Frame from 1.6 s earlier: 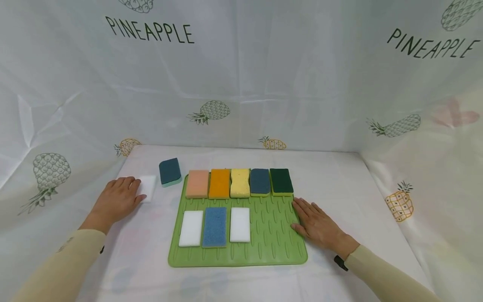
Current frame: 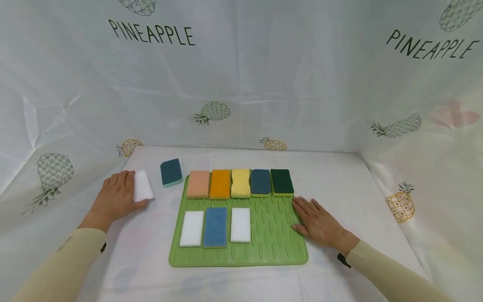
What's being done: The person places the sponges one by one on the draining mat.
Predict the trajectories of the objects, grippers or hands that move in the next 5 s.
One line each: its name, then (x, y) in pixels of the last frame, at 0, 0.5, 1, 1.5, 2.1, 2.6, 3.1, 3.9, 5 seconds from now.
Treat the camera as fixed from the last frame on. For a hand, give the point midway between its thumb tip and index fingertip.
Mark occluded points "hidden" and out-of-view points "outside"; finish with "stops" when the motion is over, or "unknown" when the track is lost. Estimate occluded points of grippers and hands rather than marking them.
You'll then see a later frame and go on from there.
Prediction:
white rectangular sponge: (143, 185) (163, 180) (200, 184) (242, 193) (265, 214) (266, 220) (265, 222) stops
left hand: (136, 189) (158, 183) (197, 186) (242, 196) (267, 217) (268, 222) (267, 225) (267, 224) (263, 212)

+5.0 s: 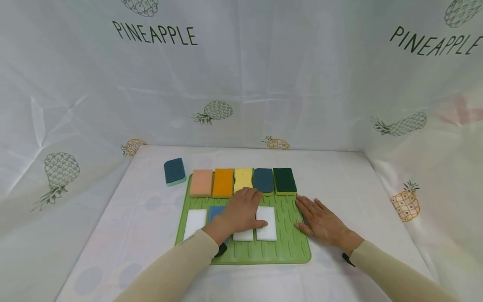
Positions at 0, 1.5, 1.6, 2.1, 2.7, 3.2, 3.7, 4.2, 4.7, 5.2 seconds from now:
dark blue and mint scouring sponge: (174, 171) (176, 171) (175, 170) (176, 172) (175, 171) (173, 168) (188, 164) (241, 181) (291, 213) (294, 221)
left hand: (265, 211) (170, 175) (170, 174) (171, 172) (168, 174) (166, 172) (185, 167) (238, 183) (290, 216) (294, 224)

